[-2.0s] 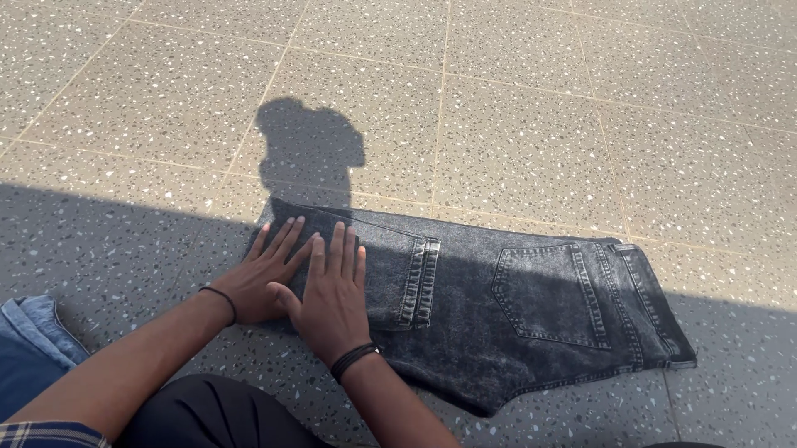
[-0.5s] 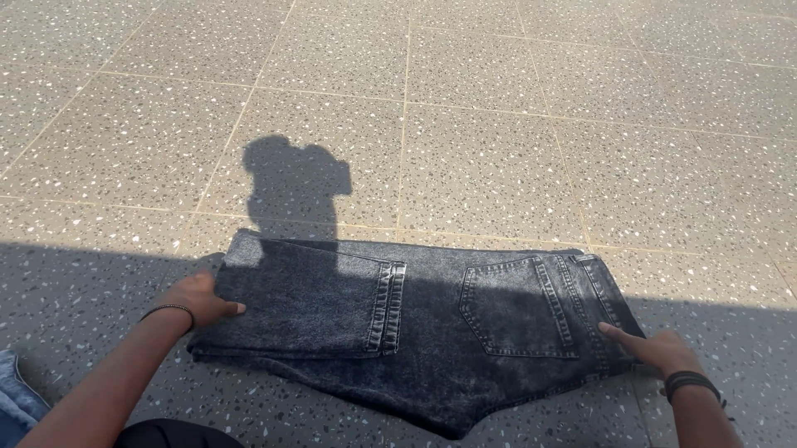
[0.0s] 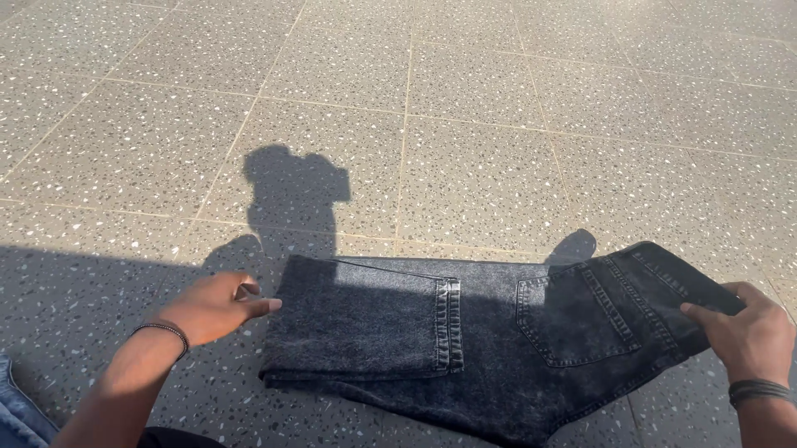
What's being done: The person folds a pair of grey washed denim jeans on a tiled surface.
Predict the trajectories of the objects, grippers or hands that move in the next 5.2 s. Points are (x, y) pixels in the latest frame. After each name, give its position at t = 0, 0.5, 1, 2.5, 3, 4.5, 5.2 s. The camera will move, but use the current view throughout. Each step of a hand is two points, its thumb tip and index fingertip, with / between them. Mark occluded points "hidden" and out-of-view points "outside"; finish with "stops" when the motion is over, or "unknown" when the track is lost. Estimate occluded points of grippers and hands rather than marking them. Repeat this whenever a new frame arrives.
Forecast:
grey washed denim jeans: (492, 339) (389, 324) (385, 320) (401, 333) stops
left hand: (276, 311)/(248, 304) (302, 260)/(324, 286) (306, 292)/(306, 293) (449, 370)/(443, 309) (465, 312)/(437, 263) (499, 335)/(483, 289) (426, 295)/(384, 252)
right hand: (684, 308)/(714, 300) (300, 365)/(339, 309) (418, 412)/(416, 343) (449, 411)/(454, 360) (444, 413)/(451, 359) (441, 414)/(453, 364) (444, 429)/(460, 361)

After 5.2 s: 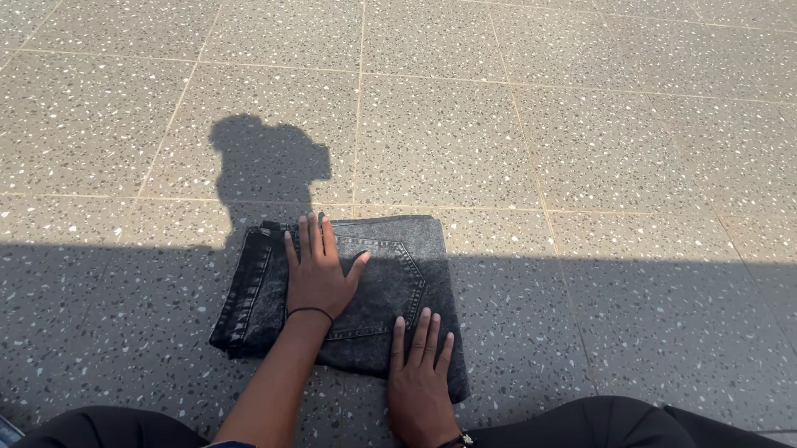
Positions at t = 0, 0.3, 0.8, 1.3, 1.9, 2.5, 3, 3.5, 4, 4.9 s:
grey washed denim jeans: (346, 299) (346, 299) (346, 299) (346, 299) (344, 294) (362, 263) (388, 299) (373, 304) (372, 302) (381, 299)
left hand: (368, 257)/(323, 219) (369, 254)/(325, 219) (363, 255)/(320, 220) (316, 346)/(293, 276) (272, 321)/(268, 283) (270, 295)/(268, 264) (257, 278)/(266, 230) (289, 281)/(261, 276) (295, 264)/(267, 264) (350, 253)/(290, 227)
right hand: (392, 384)/(405, 318) (338, 324)/(383, 279) (389, 296)/(433, 270) (406, 383)/(443, 313) (446, 376)/(443, 354) (467, 315)/(474, 286) (547, 275)/(586, 237) (440, 345)/(479, 292) (397, 383)/(439, 288) (393, 379)/(438, 288)

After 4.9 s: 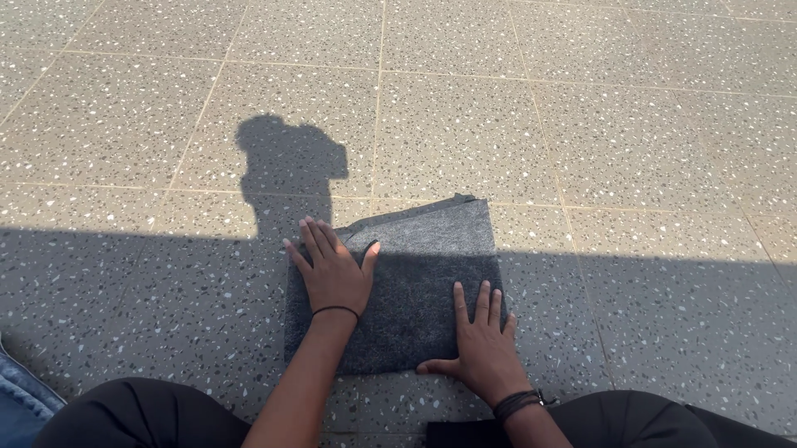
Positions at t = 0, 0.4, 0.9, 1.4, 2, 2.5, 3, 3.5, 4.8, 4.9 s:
left hand: (375, 248)/(317, 221) (378, 279)/(350, 246) (390, 277)/(345, 240) (369, 271)/(320, 236) (372, 268)/(318, 235) (348, 272)/(320, 236) (372, 268)/(318, 235) (418, 287)/(375, 251) (425, 306)/(395, 264) (423, 307)/(395, 264)
right hand: (417, 372)/(462, 283) (361, 352)/(386, 282) (426, 290)/(459, 253) (311, 318)/(340, 255) (433, 247)/(457, 214) (333, 309)/(352, 263) (440, 284)/(473, 249) stops

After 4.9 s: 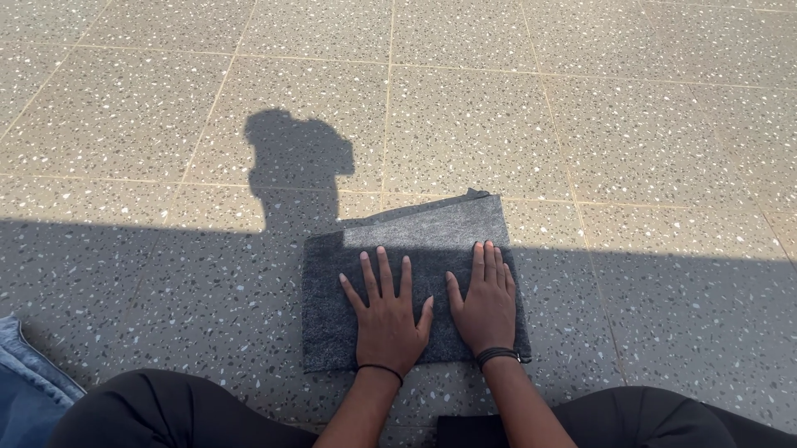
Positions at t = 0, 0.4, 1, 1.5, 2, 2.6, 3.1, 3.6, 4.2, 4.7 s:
grey washed denim jeans: (415, 285) (415, 285) (411, 273) (478, 237) (433, 254) (416, 287) stops
left hand: (430, 301)/(403, 259) (369, 274)/(306, 256) (342, 274)/(332, 285) (420, 241)/(444, 240) (299, 204)/(333, 216) (321, 249)/(304, 244) (326, 254)/(303, 251) (325, 255)/(302, 255) (326, 257)/(304, 256) (402, 273)/(375, 234)
right hand: (450, 275)/(483, 244) (450, 280)/(483, 249) (359, 376)/(397, 293) (482, 260)/(492, 233) (554, 256)/(534, 242) (511, 295)/(533, 287) (527, 298)/(544, 298) (518, 291)/(522, 284) (516, 282)/(517, 269) (512, 288)/(515, 275)

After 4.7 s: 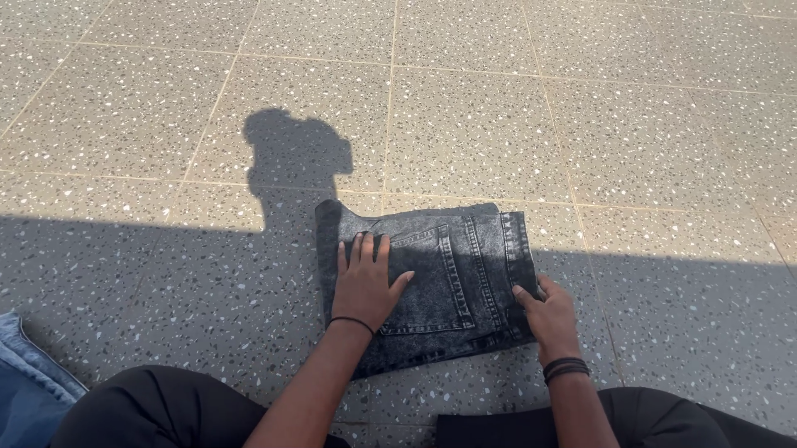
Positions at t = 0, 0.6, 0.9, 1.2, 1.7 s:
left hand: (408, 273)/(382, 234) (382, 231)/(330, 207) (405, 249)/(365, 220) (444, 276)/(417, 237) (403, 267)/(357, 239)

